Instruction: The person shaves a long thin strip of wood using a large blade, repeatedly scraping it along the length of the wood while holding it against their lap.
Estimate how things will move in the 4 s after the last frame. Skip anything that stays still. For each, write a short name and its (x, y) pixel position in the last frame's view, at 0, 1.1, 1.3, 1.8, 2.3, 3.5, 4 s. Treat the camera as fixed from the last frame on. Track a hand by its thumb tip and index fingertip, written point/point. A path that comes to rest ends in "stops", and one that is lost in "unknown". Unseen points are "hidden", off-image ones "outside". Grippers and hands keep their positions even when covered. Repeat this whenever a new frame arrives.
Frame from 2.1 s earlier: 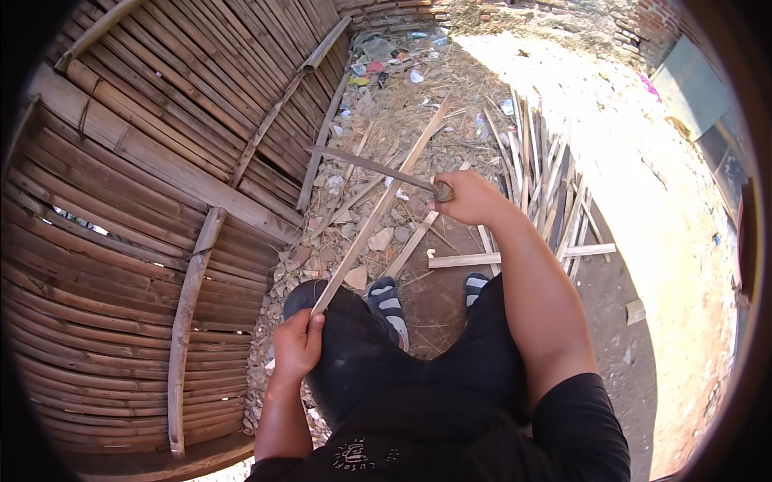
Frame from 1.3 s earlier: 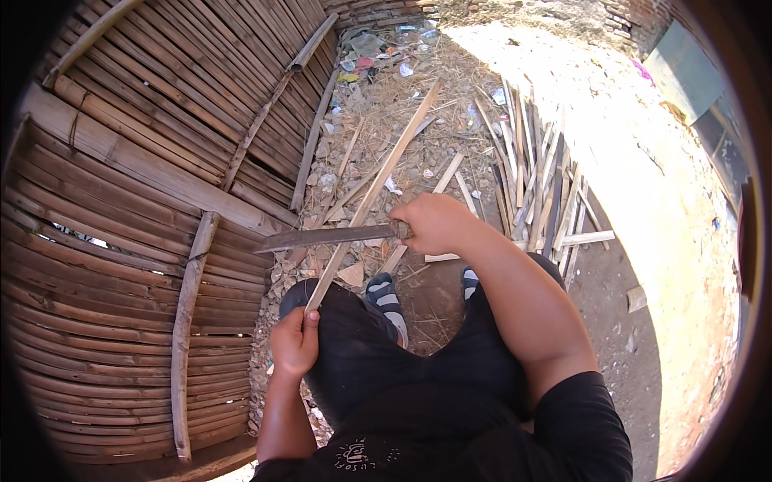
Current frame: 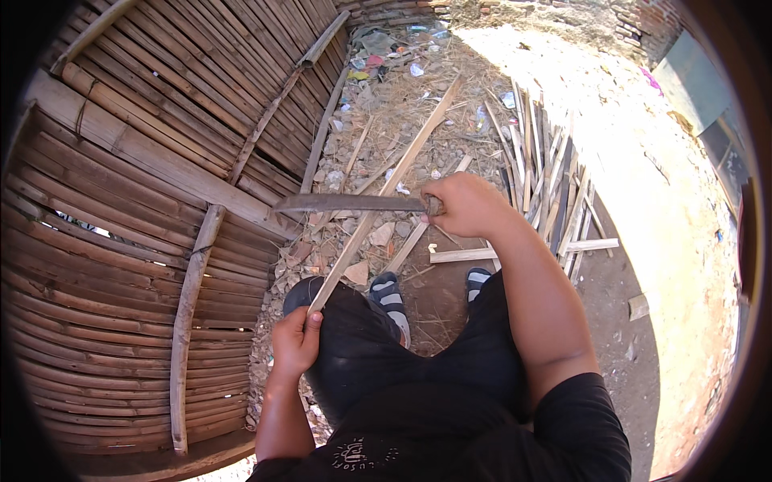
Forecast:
long machete blade: (362, 202) (343, 252) (419, 135) (355, 226) (352, 241) (350, 234) (384, 161)
right hand: (427, 219)/(432, 201) (409, 254)/(405, 235) (455, 182)/(464, 168) (424, 230)/(424, 211) (413, 239)/(417, 221) (415, 243)/(410, 222) (436, 202)/(444, 182)

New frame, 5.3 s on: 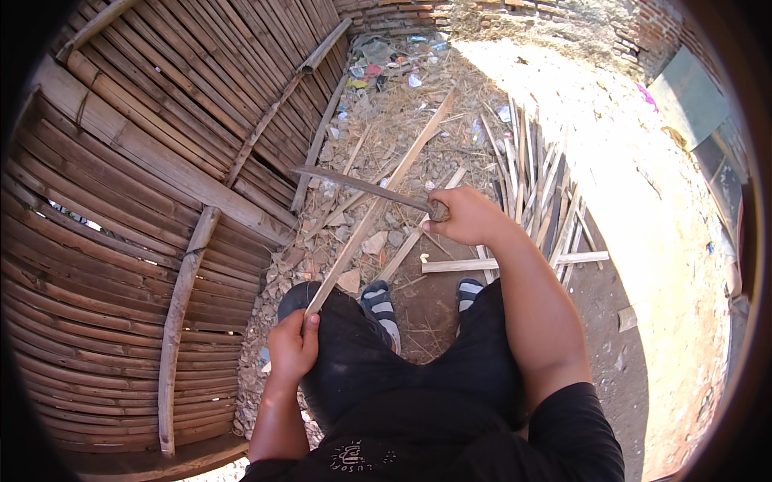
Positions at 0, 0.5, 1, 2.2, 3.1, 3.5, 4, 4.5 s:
long machete blade: (376, 190) (391, 170) (384, 186) (364, 215) (421, 134) (380, 176) (366, 206) (374, 193)
long thin wooden strip: (369, 217) (372, 225) (357, 237) (348, 254) (348, 261) (343, 252) (348, 251) (343, 245)
left hand: (315, 315)/(312, 317) (318, 316)/(313, 320) (298, 343)/(292, 343) (279, 356)/(280, 359) (273, 367)/(277, 376) (276, 365)/(282, 378) (277, 364)/(286, 380) (273, 358)/(284, 376)
right hand: (426, 229)/(432, 210) (440, 215)/(446, 197) (437, 225)/(440, 206) (430, 232)/(431, 210) (457, 185)/(469, 164) (437, 207)/(445, 188) (432, 220)/(437, 204) (437, 213)/(442, 197)

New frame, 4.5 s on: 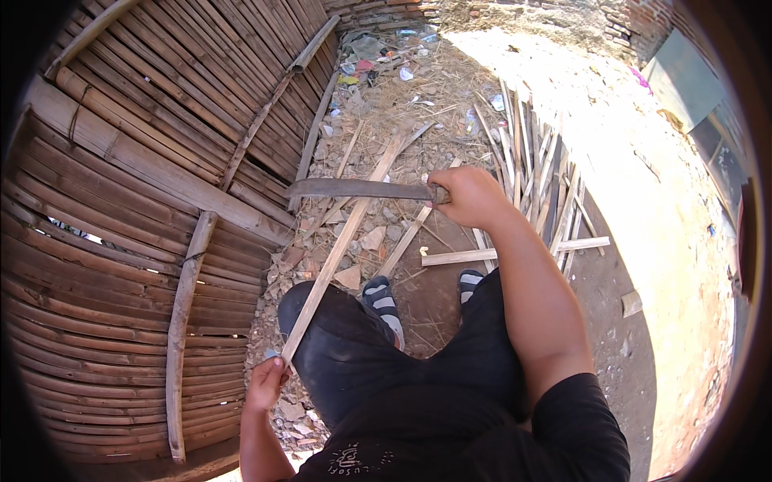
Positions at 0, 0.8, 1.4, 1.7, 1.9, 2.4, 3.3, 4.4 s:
long machete blade: (370, 189) (361, 198) (356, 213) (371, 173) (358, 205) (350, 210) (335, 232) (365, 171)
long thin wooden strip: (343, 242) (347, 242) (352, 239) (351, 238) (347, 233) (339, 196) (358, 214) (363, 216)
left hand: (277, 358)/(289, 376) (279, 361)/(291, 380) (286, 358)/(297, 373) (296, 360)/(298, 366) (295, 360)/(298, 365) (318, 334)/(306, 332) (320, 317)/(319, 325) (320, 316)/(319, 323)
right hand: (435, 206)/(440, 189) (427, 208)/(431, 192) (428, 216)/(426, 201) (432, 202)/(439, 183) (424, 219)/(428, 198) (418, 223)/(421, 205) (402, 246)/(398, 228) (418, 210)/(425, 194)

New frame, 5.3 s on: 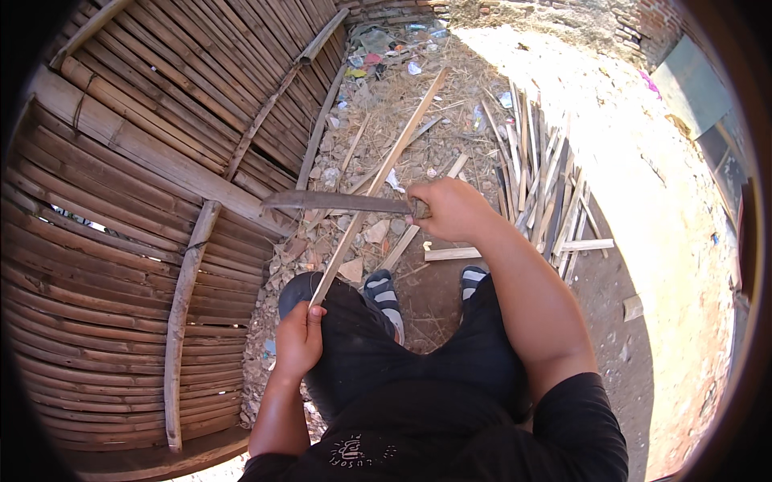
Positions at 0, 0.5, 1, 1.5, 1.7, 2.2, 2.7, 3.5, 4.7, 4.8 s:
long machete blade: (347, 201) (384, 146) (370, 164) (336, 251) (389, 146) (364, 183) (339, 255) (358, 183) (372, 182) (388, 156)
left hand: (318, 306)/(320, 314) (319, 306)/(320, 312) (317, 307)/(317, 313) (316, 309)/(316, 314) (320, 308)/(318, 312) (322, 308)/(319, 312) (320, 309)/(317, 311) (313, 310)/(316, 315) (316, 319)/(310, 319) (323, 322)/(311, 321)
right hand: (413, 221)/(417, 205) (430, 194)/(440, 176) (427, 202)/(432, 185) (399, 248)/(399, 228) (434, 193)/(443, 176) (421, 217)/(426, 197) (404, 253)/(404, 232) (423, 210)/(427, 191) (434, 210)/(438, 188) (446, 193)/(454, 175)

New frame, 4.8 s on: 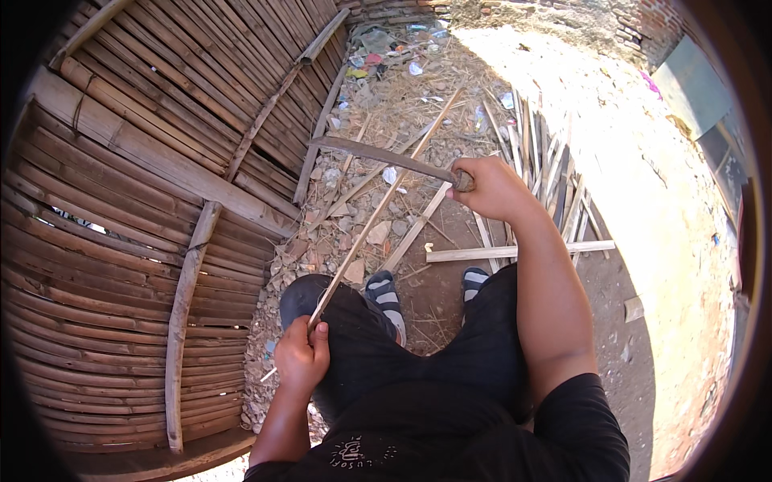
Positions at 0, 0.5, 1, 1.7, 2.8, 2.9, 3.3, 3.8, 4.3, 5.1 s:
long machete blade: (391, 158) (376, 176) (340, 257) (347, 244) (363, 207) (349, 244) (394, 159) (408, 143) (370, 193) (404, 145)
left hand: (325, 325)/(313, 323) (343, 332)/(315, 322) (330, 325)/(315, 324) (318, 320)/(314, 322) stops
right hand: (450, 196)/(457, 177) (434, 208)/(442, 190) (408, 254)/(406, 232) (414, 248)/(414, 223) (429, 233)/(428, 208) (417, 255)/(413, 229) (448, 203)/(453, 182) (454, 190)/(462, 170) (438, 217)/(440, 197) (454, 194)/(461, 172)

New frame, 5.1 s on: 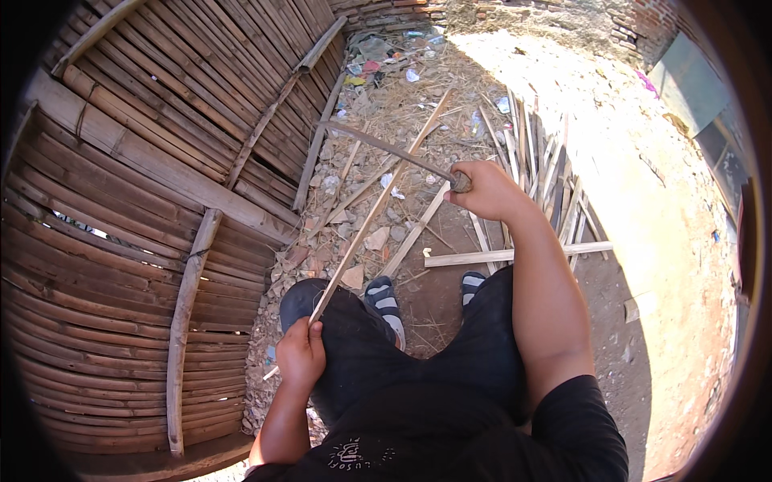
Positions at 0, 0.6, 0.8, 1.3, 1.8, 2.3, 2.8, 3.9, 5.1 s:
long machete blade: (398, 152) (458, 118) (457, 83) (462, 97) (498, 99) (491, 104) (491, 110) (497, 107) (497, 120)
long thin wooden strip: (370, 218) (363, 211) (312, 166) (322, 177) stops
left hand: (317, 322)/(314, 324) (303, 311)/(300, 316) (288, 232)/(280, 230) (339, 285)/(338, 293) (363, 311)/(359, 315) (364, 309)/(360, 312) (367, 309)/(363, 312) (374, 302)/(370, 304) (388, 293)/(384, 295)
right hand: (447, 199)/(454, 177) (471, 170)/(483, 155) (469, 161)/(481, 155) (477, 175)/(489, 170) (480, 159)/(493, 165) (477, 163)/(487, 167) (475, 165)/(487, 169) (483, 167)/(496, 171) (487, 178)/(500, 183)

